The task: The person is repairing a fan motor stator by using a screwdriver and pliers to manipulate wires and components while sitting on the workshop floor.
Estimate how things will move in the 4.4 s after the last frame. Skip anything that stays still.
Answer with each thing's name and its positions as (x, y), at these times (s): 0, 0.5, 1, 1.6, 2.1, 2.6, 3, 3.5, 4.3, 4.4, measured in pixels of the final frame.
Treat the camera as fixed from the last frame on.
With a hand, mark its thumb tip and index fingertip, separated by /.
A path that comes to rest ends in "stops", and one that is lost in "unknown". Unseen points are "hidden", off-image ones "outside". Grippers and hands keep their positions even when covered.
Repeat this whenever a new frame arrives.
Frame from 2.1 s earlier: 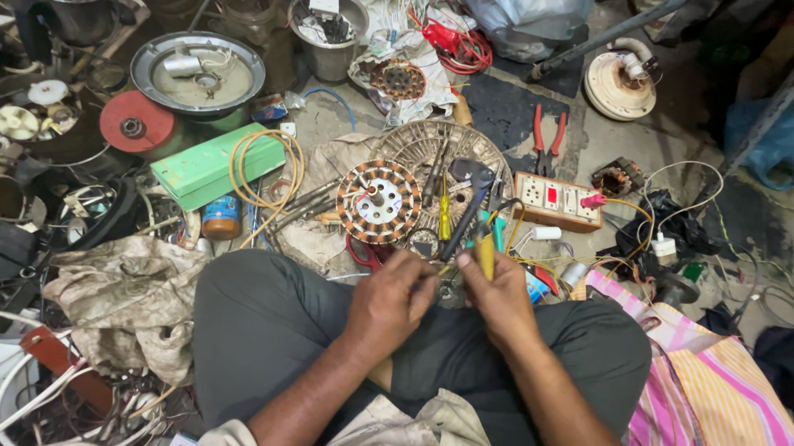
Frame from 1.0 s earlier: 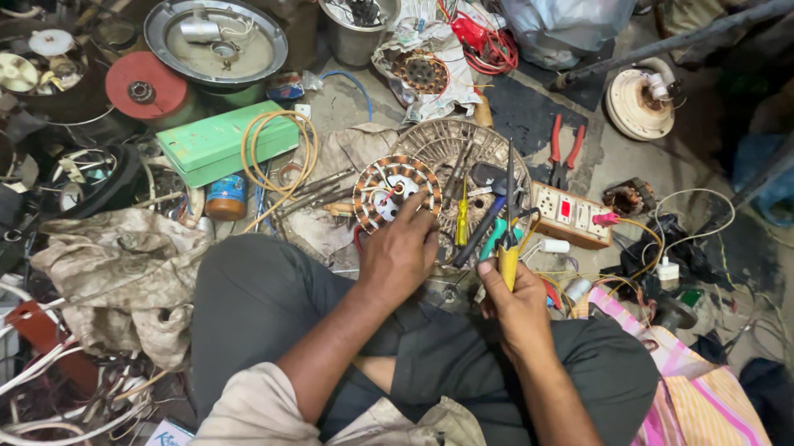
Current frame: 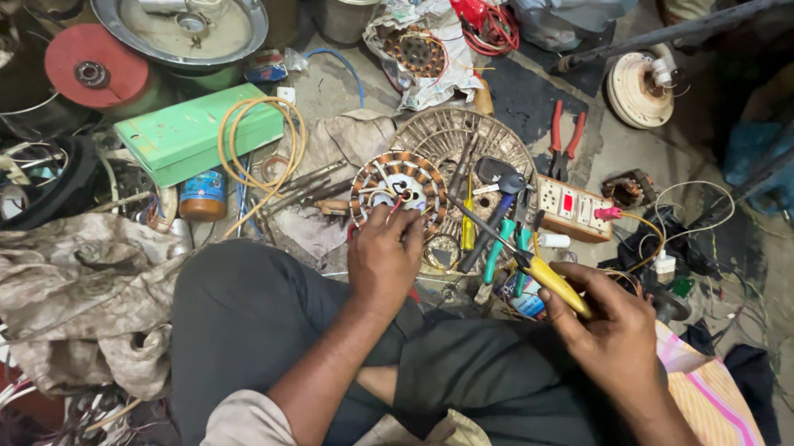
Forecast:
yellow-handled soldering iron: (524, 259) (516, 255) (506, 251) (501, 247) (504, 246) (499, 249) (505, 248) (511, 252) (604, 264) (599, 270)
left hand: (419, 222)/(416, 214) (424, 227)/(417, 229) (424, 228)/(417, 229) (422, 225)/(415, 228) (421, 226)/(414, 228) (423, 225)/(416, 227) (423, 226)/(416, 228) (423, 226)/(417, 229) (417, 238)/(399, 221) (392, 242)/(384, 225)
right hand: (550, 294)/(560, 266) (546, 285)/(554, 260) (539, 286)/(542, 247) (541, 291)/(527, 254) (543, 286)/(541, 251) (542, 297)/(525, 257) (542, 285)/(534, 251) (549, 289)/(549, 257) (605, 314)/(607, 294) (600, 314)/(600, 295)

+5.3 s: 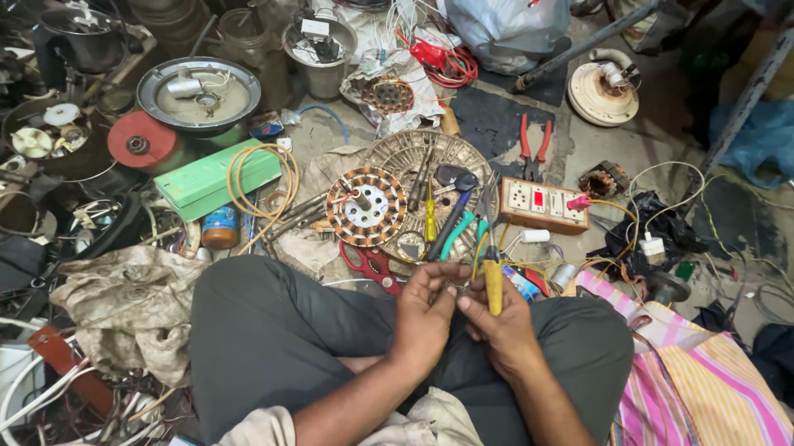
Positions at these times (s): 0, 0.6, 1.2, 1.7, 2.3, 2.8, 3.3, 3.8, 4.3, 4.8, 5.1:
yellow-handled soldering iron: (493, 263) (483, 259) (483, 259) (460, 255) (459, 257) (462, 255) (461, 257) (459, 257) (460, 261) (450, 253) (468, 253)
left hand: (455, 287)/(458, 270) (442, 305)/(443, 294) (408, 251)/(413, 250) (375, 214)/(380, 200) (393, 193)/(380, 171) (398, 181)/(386, 164) (395, 182)/(385, 169) (394, 185)/(384, 171) (396, 189)/(385, 175) (399, 176)/(391, 154) (412, 170)/(412, 154)
right hand: (463, 300)/(470, 281) (466, 294)/(469, 282) (476, 284)/(471, 274) (478, 279)/(473, 264) (468, 272)/(466, 262) (478, 274)/(466, 263) (478, 274)/(461, 267) (475, 275)/(459, 269) (476, 281)/(463, 270) (471, 270)/(459, 266) (483, 273)/(471, 267)

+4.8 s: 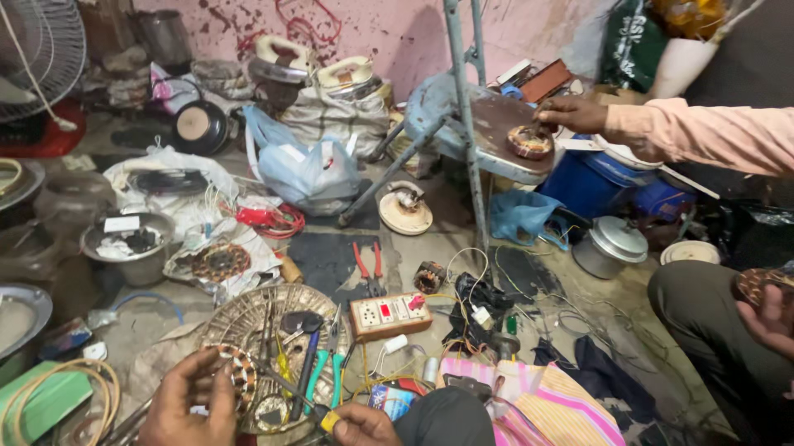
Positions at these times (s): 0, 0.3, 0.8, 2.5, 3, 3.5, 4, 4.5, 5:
yellow-handled soldering iron: (318, 413) (332, 405) (332, 412) (313, 406) (352, 393) (335, 393) (331, 393) (314, 391) (306, 393)
round fan stator with copper coils and white centre: (213, 384) (213, 384) (213, 384) (213, 384) (213, 384) (213, 384) (213, 384) (233, 393) (233, 392)
left hand: (226, 369)/(210, 352) (235, 361)/(230, 346) (223, 377)/(210, 361) outside unknown
right hand: (342, 420)/(331, 421) (352, 420)/(340, 419) (348, 422)/(335, 419) (339, 425)/(332, 393) (364, 416)/(365, 387) (353, 415)/(350, 390) (356, 414)/(350, 382) (346, 409)/(329, 380) (340, 408)/(322, 382)

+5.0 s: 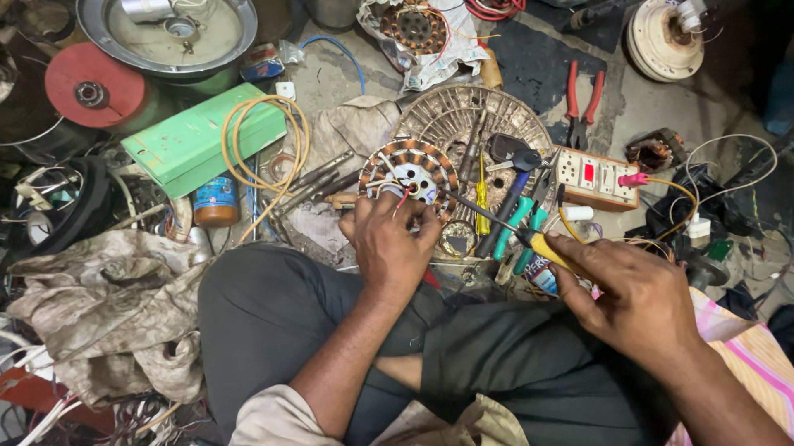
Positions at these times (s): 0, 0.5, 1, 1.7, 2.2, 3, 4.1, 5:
yellow-handled soldering iron: (526, 237) (523, 237) (514, 241) (515, 240) (516, 241) (506, 253) (610, 156) (588, 138)
left hand: (431, 215)/(423, 214) (431, 214)/(421, 214) (431, 214)/(421, 214) (432, 215)/(421, 215) (431, 215)/(422, 216) (435, 217)/(424, 215) (432, 217)/(422, 217) (432, 210)/(429, 199)
right hand: (562, 272)/(556, 237) (554, 275)/(544, 241) (542, 286)/(532, 244) (547, 284)/(534, 243) (550, 285)/(537, 241) (544, 305)/(527, 259) (638, 175)/(638, 162) (590, 144)/(602, 140)

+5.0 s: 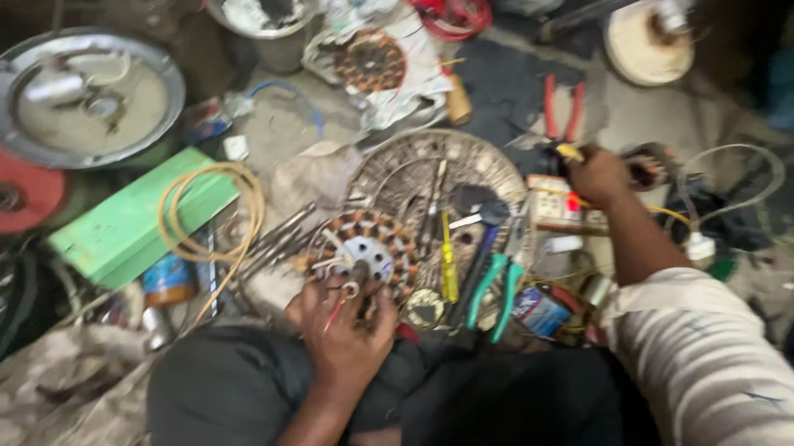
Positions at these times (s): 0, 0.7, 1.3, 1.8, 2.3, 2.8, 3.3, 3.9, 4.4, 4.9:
small translucent yellow screwdriver: (448, 264) (448, 264) (563, 311) (562, 290) (553, 273) (467, 286) (440, 285) (435, 282) (441, 277) (458, 306)
round fan stator with copper coils and white centre: (362, 259) (368, 286) (368, 286) (368, 286) (368, 286) (361, 280) (359, 270) stops
left hand: (382, 293)/(376, 282) (443, 353)/(418, 314) (446, 345)/(418, 307) (441, 349)/(415, 308) (425, 349)/(405, 317) (386, 310)/(363, 298) (386, 294)/(377, 291) (390, 296)/(379, 294) (388, 294)/(378, 293) (377, 296)/(369, 289)
right hand: (566, 160)/(579, 153) (445, 286)/(451, 255) (585, 330)/(560, 303) (612, 307)/(579, 297) (596, 282)/(566, 285) (479, 316)/(473, 290) (457, 314)/(442, 288) (462, 315)/(447, 287) (455, 295)/(448, 278) (459, 327)/(457, 304)

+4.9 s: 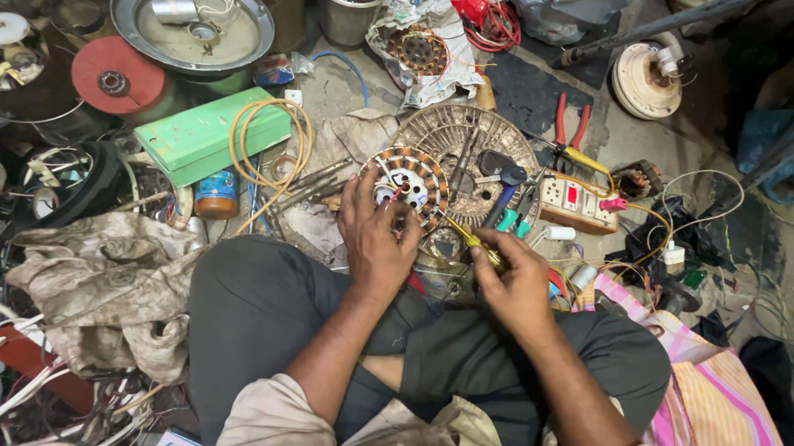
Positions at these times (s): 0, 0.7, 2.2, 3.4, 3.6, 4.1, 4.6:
small translucent yellow screwdriver: (475, 242) (476, 247) (471, 225) (497, 230) (489, 226) (472, 227) (460, 239)
left hand: (411, 217)/(405, 211) (409, 215)/(399, 205) (407, 217)/(398, 208) (387, 223)/(385, 214) (375, 255)/(374, 243) (397, 327)/(397, 317) (392, 320)/(389, 310)
right hand: (477, 248)/(478, 230) (470, 254)/(476, 238) (470, 240)/(463, 215) (499, 245)/(507, 220) (494, 244)/(506, 220) (484, 259)/(506, 227) (589, 178)/(594, 160)

